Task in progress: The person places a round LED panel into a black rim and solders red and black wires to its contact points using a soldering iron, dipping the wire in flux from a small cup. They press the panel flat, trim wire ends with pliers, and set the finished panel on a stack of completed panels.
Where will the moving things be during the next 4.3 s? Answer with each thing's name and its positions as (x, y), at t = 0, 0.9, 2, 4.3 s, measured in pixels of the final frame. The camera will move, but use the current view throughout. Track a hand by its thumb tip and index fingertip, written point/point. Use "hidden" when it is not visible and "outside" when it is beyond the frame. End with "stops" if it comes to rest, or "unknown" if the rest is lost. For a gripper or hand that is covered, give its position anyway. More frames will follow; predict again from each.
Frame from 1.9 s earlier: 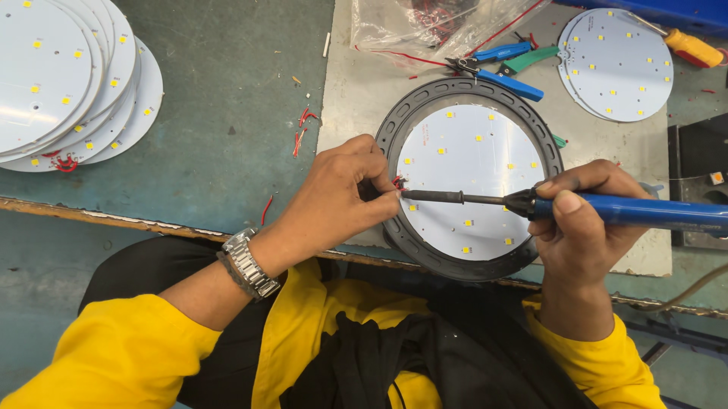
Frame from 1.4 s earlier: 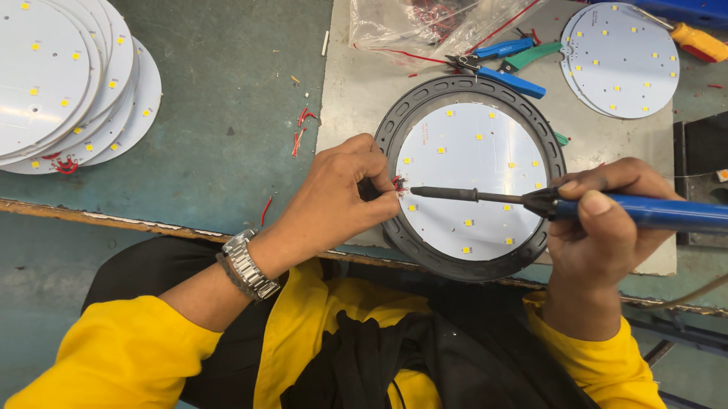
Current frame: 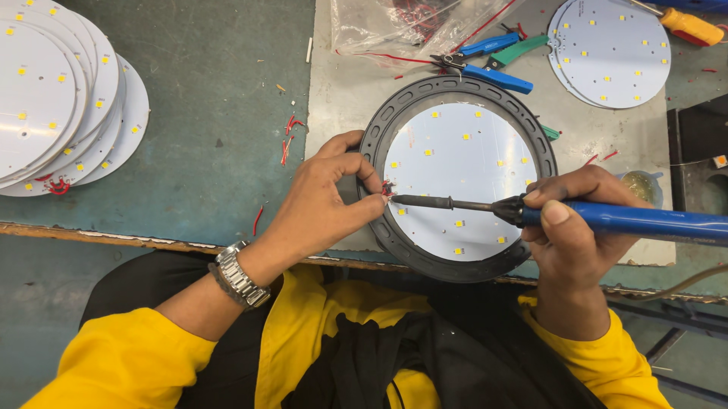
blue soldering iron: (580, 216) (579, 234) (584, 231) hidden
left hand: (377, 205)/(373, 192) (381, 204)/(373, 193) (381, 205)/(372, 194) (316, 225)/(302, 203)
right hand: (555, 208)/(547, 208) (550, 225)/(546, 218) (560, 220)/(556, 213) outside

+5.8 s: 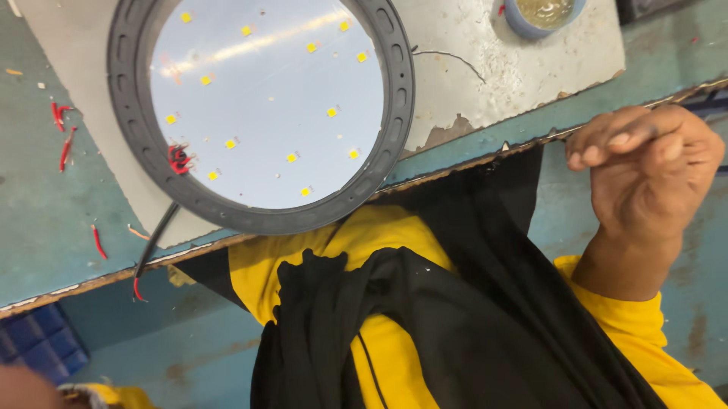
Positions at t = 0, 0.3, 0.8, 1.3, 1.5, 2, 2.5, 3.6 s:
right hand: (668, 143)/(620, 160) outside/(657, 153) (690, 156)/(637, 165) (655, 141)/(615, 147) (645, 135)/(609, 140) (632, 139)/(603, 139) (618, 144)/(596, 136) (472, 165)/(455, 71)

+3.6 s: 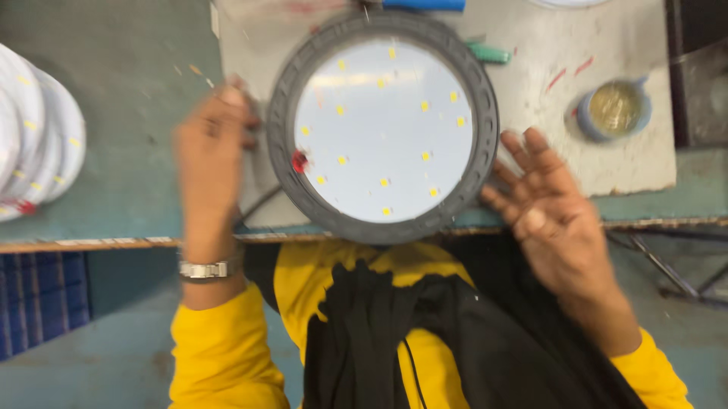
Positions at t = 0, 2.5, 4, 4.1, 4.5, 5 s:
round LED panel in black rim: hidden hidden hidden hidden (344, 202) (399, 210)
left hand: (238, 96)/(242, 89) outside unknown

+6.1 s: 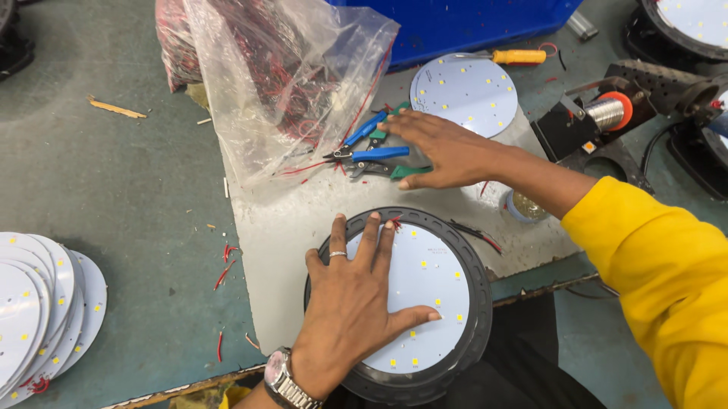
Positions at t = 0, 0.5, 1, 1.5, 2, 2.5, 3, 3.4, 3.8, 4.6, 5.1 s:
blue-handled cutters: (365, 144) (360, 144) (370, 133) (474, 146) (456, 218) (453, 215) (447, 212) (446, 211) (446, 211) (446, 167) (440, 189)
left hand: (438, 318)/(386, 220) (448, 322)/(386, 225) (444, 306)/(396, 224) (448, 300)/(391, 218) stops
right hand: (401, 184)/(382, 125) (364, 169)/(342, 128) (364, 148)/(349, 114) (486, 138)/(448, 145) (441, 212)/(440, 229) (433, 216)/(435, 223) (429, 217)/(434, 218) (427, 221)/(433, 215) (429, 220)/(434, 216) (430, 187)/(429, 166) (420, 218)/(420, 194)

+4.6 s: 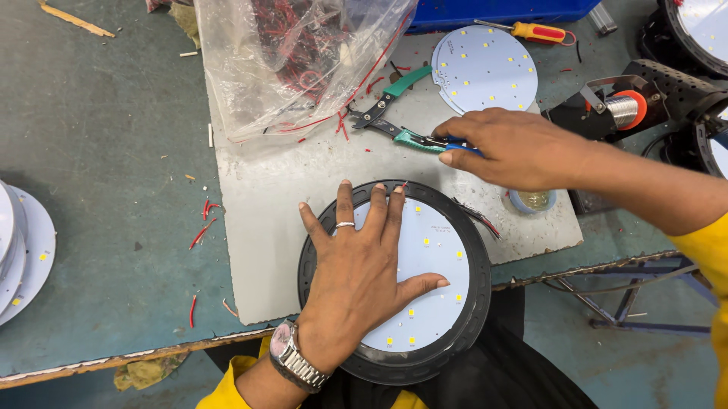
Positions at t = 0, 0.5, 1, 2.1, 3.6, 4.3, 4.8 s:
round LED panel in black rim: (395, 281) (395, 281) (395, 281) (395, 281) (395, 281) (393, 271) (404, 240)
blue-handled cutters: (457, 144) (449, 167) (447, 167) (447, 169) (393, 137) (407, 136) (407, 136)
left hand: (446, 282)/(395, 186) (446, 282)/(395, 188) (447, 281)/(398, 188) (448, 282)/(400, 185) (422, 276)/(384, 192) (311, 257)/(299, 211) (310, 221)/(326, 188)
right hand: (438, 163)/(436, 142) (426, 195)/(424, 170) (424, 195)/(422, 173) (426, 191)/(427, 174) (386, 153)/(376, 121) (459, 262)/(483, 193) (464, 237)/(495, 188)

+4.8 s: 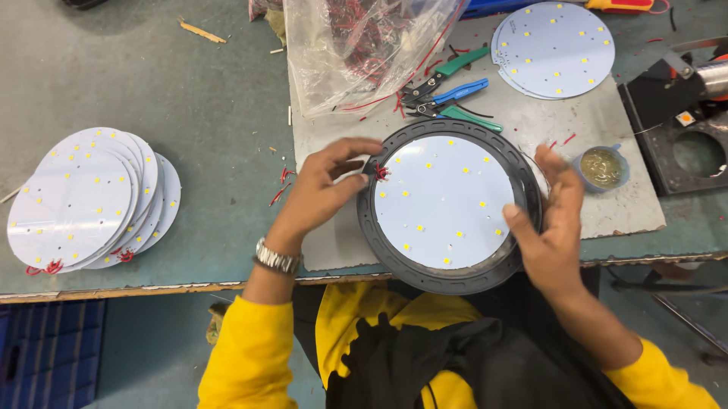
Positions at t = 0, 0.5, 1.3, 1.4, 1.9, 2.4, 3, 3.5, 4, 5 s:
left hand: (360, 181)/(375, 152) (367, 209)/(370, 187) (370, 237)/(372, 216) (375, 247)/(376, 221) (369, 215)/(368, 200) (368, 193)/(363, 191) (373, 200)/(372, 199) (380, 204)/(375, 191) (368, 212)/(367, 192) (374, 214)/(375, 209)
right hand: (512, 205)/(548, 155) (517, 193)/(535, 148) (518, 193)/(531, 156) (518, 193)/(532, 156) (517, 193)/(531, 153) (517, 193)/(528, 154) (518, 193)/(528, 155) (517, 193)/(528, 154) (519, 192)/(531, 152) (515, 174)/(542, 130)

